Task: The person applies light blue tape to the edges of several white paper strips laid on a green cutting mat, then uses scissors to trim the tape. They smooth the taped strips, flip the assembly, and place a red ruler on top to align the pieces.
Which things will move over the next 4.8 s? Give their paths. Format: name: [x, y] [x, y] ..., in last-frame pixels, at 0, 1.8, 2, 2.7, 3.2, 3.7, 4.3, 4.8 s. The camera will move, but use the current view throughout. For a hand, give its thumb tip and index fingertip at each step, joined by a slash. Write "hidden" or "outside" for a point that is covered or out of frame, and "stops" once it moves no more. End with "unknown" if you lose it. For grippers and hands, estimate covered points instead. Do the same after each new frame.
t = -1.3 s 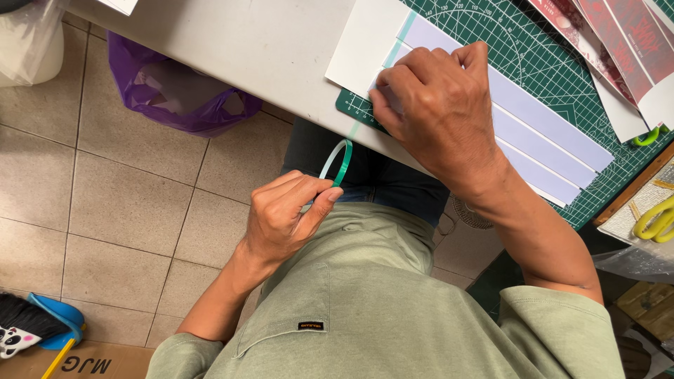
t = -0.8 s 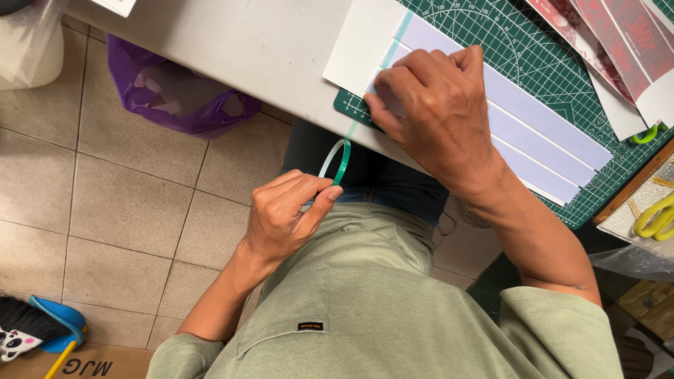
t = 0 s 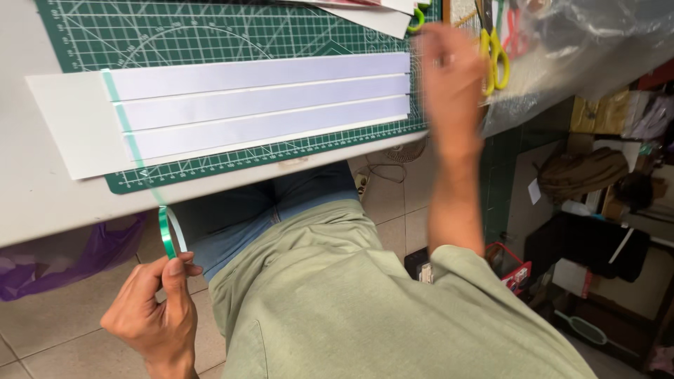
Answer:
green tape roll: [172, 234] [176, 231] [176, 232] [176, 238] [178, 239] [180, 247] [230, 259] [297, 236]
lime green-handled scissors: [417, 18] hidden [419, 116] [218, 208] [200, 210] [205, 213] [419, 80] [495, 62]
left hand: [178, 250]/[186, 256] [191, 247]/[196, 247] [194, 250]/[198, 251] [197, 257]/[200, 258] [199, 259]/[201, 259] [195, 269]/[202, 269] [252, 283]/[243, 278] [314, 266]/[307, 258]
right hand: [427, 39]/[425, 30] [414, 83]/[422, 44] [419, 119]/[408, 82] [246, 191]/[251, 197] [226, 199]/[236, 200] [227, 204]/[233, 204] [434, 74]/[445, 66] [495, 57]/[500, 49]

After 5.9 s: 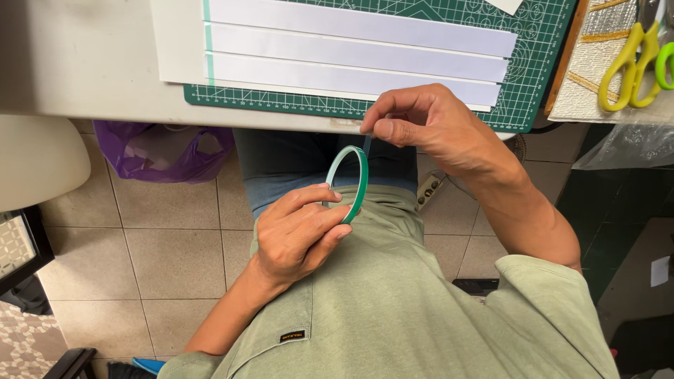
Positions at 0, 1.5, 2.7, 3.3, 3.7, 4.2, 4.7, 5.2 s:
green tape roll: [347, 184] [357, 162] stops
left hand: [354, 223]/[348, 208] [358, 190]/[365, 191] [360, 186]/[366, 187] [358, 184]/[366, 183] stops
right hand: [373, 131]/[365, 133] [376, 6]/[384, 1] [374, 8]/[384, 6] [393, 12]/[390, 13] [394, 33]/[381, 25] [397, 28]/[389, 17] [373, 32]/[383, 32] [374, 40]/[386, 39]

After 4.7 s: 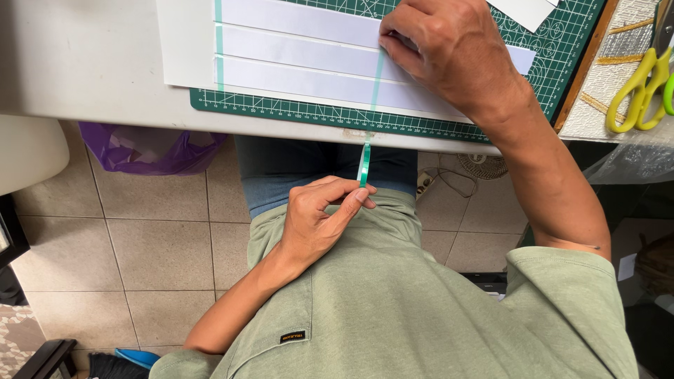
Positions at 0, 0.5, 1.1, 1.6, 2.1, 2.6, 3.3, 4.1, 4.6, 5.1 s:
right hand: [388, 37]/[399, 37] [389, 46]/[403, 46] [390, 46]/[402, 46] [393, 57]/[402, 53] [388, 68]/[402, 67] [383, 68]/[401, 70] [386, 73]/[398, 71] [380, 87]/[397, 79] [379, 94]/[391, 94] [377, 96]/[391, 101]

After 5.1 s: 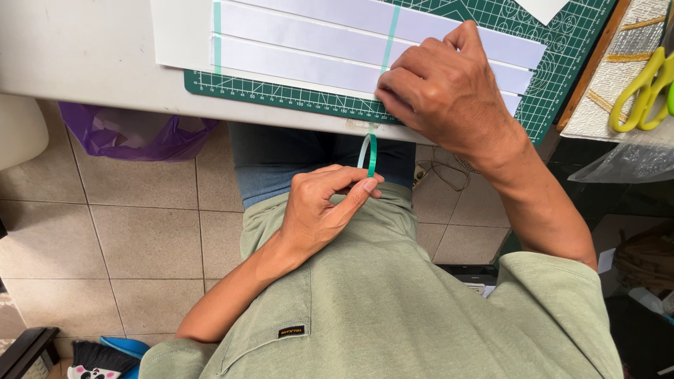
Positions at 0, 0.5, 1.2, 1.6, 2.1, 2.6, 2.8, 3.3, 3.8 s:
green tape roll: [369, 157] [369, 158] [363, 159] [356, 162] [359, 157] [367, 155] stops
lime green-handled scissors: [670, 98] [670, 98] [670, 98] [670, 98] outside [643, 128] [516, 123] [443, 120] [433, 120]
left hand: [374, 182]/[380, 176] [375, 182]/[382, 175] [365, 182]/[371, 178] [358, 183]/[360, 181] [358, 178]/[363, 176] [371, 180]/[376, 175] stops
right hand: [382, 85]/[396, 91] [384, 90]/[394, 92] [380, 102]/[393, 95] [622, 59]/[625, 53] [670, 113]/outside [612, 133]/[633, 114] [514, 153]/[547, 125] [445, 135]/[462, 108] [436, 129]/[454, 109]

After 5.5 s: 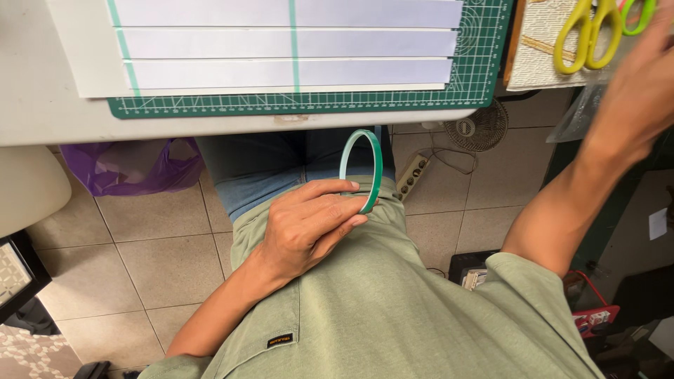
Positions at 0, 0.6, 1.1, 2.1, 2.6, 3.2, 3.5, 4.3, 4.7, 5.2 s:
green tape roll: [361, 172] [385, 179] [398, 183] [473, 114] [439, 156] [429, 167] stops
left hand: [366, 217]/[369, 200] [390, 223]/[394, 206] [402, 230]/[400, 209] [466, 150]/[487, 129] [438, 197]/[450, 190] [436, 192]/[444, 193] [433, 192]/[442, 192] [428, 190]/[436, 190] stops
right hand: [629, 28]/[632, 10] [412, 145]/[405, 133] [435, 128]/[436, 120] unknown

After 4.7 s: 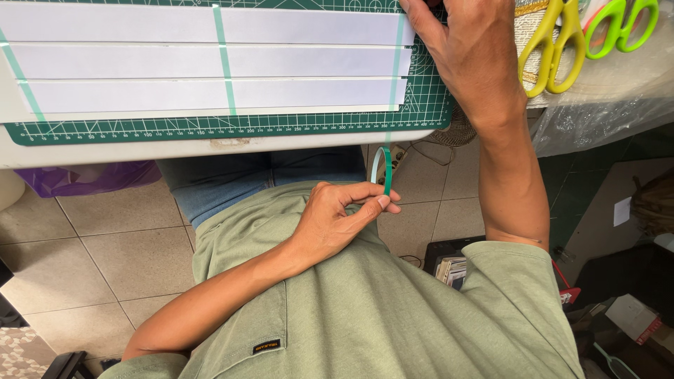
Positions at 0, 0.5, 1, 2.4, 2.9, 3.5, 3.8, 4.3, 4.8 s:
right hand: [413, 6]/[420, 3] [409, 1]/[420, 6] [412, 4]/[422, 6] [420, 45]/[418, 43] [414, 45]/[420, 48] [414, 59]/[419, 59] [409, 66]/[412, 66] [407, 70]/[409, 66] [395, 75]/[401, 76]

